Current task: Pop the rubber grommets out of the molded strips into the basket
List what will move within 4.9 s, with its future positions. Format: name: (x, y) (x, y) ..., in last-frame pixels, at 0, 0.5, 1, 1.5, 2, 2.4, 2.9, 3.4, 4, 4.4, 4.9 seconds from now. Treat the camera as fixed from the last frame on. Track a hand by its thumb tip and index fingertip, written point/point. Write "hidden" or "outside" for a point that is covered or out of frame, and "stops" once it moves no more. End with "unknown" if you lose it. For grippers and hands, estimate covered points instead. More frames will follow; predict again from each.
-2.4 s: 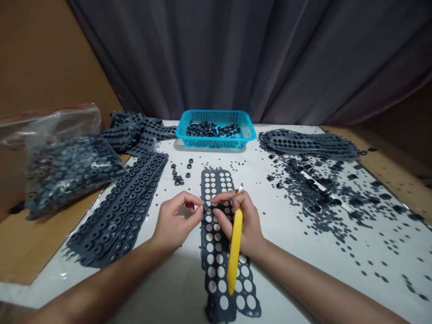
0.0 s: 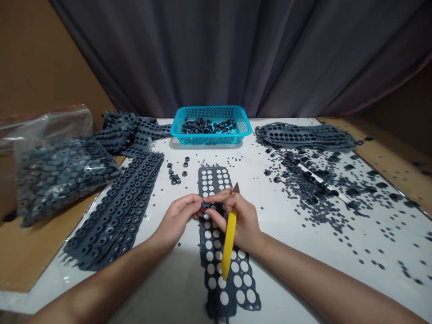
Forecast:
yellow craft knife: (229, 239) (234, 240) (234, 239) (232, 241) (231, 242) (232, 243) (238, 246) (238, 239) (229, 238) stops
right hand: (211, 210)/(228, 218) (211, 208)/(231, 208) (211, 207)/(232, 208) (211, 209)/(232, 216) (211, 210)/(230, 216) (210, 210)/(229, 214) (213, 209)/(230, 211) (211, 206)/(230, 204) (209, 211)/(230, 210) (210, 211)/(231, 210) (210, 210)/(226, 211)

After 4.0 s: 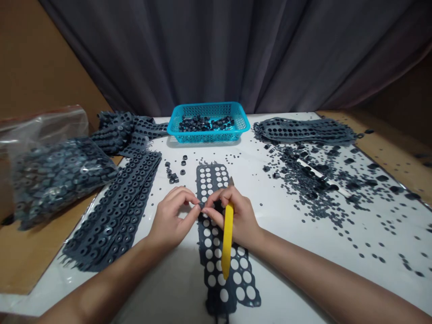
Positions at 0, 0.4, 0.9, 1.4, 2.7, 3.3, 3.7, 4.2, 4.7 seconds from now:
yellow craft knife: (227, 236) (230, 235) (229, 234) (216, 245) (229, 243) (233, 224) (228, 223) (232, 235) (224, 238)
left hand: (197, 205)/(198, 208) (199, 205)/(200, 207) (200, 205)/(200, 208) (197, 203)/(197, 213) (203, 206)/(203, 225) (207, 207)/(211, 198) (205, 204)/(204, 199) (204, 206)/(204, 201) (206, 206)/(209, 200)
right hand: (207, 209)/(228, 208) (208, 209)/(229, 208) (208, 208)/(224, 209) (206, 212)/(220, 219) (210, 209)/(230, 208) (209, 204)/(227, 196) (207, 204)/(227, 196) (207, 203)/(229, 201) (208, 204)/(229, 207)

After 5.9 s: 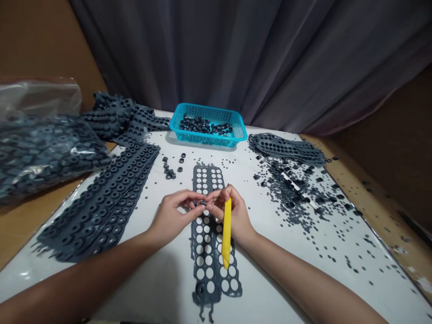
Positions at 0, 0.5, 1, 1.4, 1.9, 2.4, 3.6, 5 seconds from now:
yellow craft knife: (227, 230) (238, 223) (235, 224) (241, 226) (237, 228) (230, 228) (285, 209) (266, 316)
small black rubber grommet: (204, 203) (206, 203) (205, 203) (205, 202) (205, 203) (205, 198) (194, 204) hidden
small black rubber grommet: (200, 289) (200, 289) (200, 289) (200, 289) (200, 289) (200, 289) (200, 289) (211, 282)
left hand: (203, 206)/(205, 200) (204, 210)/(204, 198) (206, 207)/(206, 201) (204, 205)/(204, 204) (203, 206)/(206, 199) (194, 204)/(200, 197) (198, 208)/(201, 206) (204, 284)/(200, 288)
right hand: (207, 207)/(226, 202) (213, 199)/(227, 198) (210, 200)/(225, 199) (210, 202)/(225, 200) (208, 207)/(224, 201) (209, 207)/(230, 200) (247, 192)/(229, 193) (221, 291)/(229, 288)

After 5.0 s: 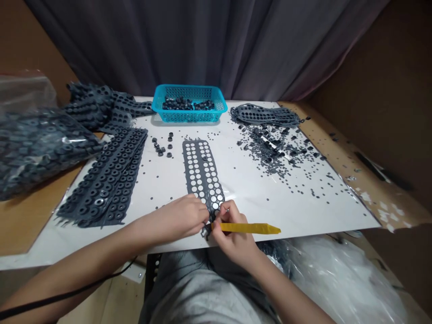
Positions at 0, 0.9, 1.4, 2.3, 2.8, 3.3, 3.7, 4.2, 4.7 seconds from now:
yellow craft knife: (248, 229) (249, 229) (248, 228) (223, 248) (222, 249) (259, 181) (299, 55) (271, 79) (250, 95)
perforated dark rubber strip: (204, 183) (203, 181) (202, 183) (205, 187) (206, 185) (209, 175) (247, 100) (259, 107) (268, 112)
small black rubber grommet: (209, 221) (207, 216) (200, 201) (196, 178) (195, 177) (181, 152) (178, 149) (174, 148) (174, 148)
left hand: (203, 222)/(201, 226) (203, 211)/(204, 217) (201, 201)/(198, 203) (199, 169)/(199, 184) (198, 169)/(200, 180) (181, 154)/(182, 151) (176, 150)/(179, 149) (169, 145)/(174, 147) (168, 147)/(174, 149)
right hand: (216, 224)/(221, 219) (216, 223)/(221, 218) (216, 224)/(221, 218) (208, 234)/(214, 231) (209, 232)/(213, 240) (244, 165)/(253, 168) (281, 46)/(303, 36) unknown

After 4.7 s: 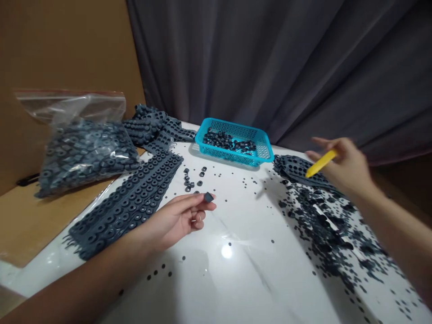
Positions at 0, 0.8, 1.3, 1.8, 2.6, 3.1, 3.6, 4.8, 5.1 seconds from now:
yellow craft knife: (322, 163) (232, 190) (246, 249) (348, 237) outside outside outside outside outside
handful of black rubber grommets: (193, 182) (193, 182) (199, 166) hidden hidden hidden hidden hidden hidden
left hand: (203, 197)/(208, 198) (201, 202)/(192, 181) (211, 174)/(206, 168) (207, 169)/(199, 176) (348, 203)/(334, 197) (302, 225)/(300, 183) (362, 227)/(347, 192) outside outside
right hand: (305, 153)/(332, 153) (218, 180)/(230, 181) (239, 227)/(240, 230) (345, 230)/(353, 231) outside outside outside outside outside

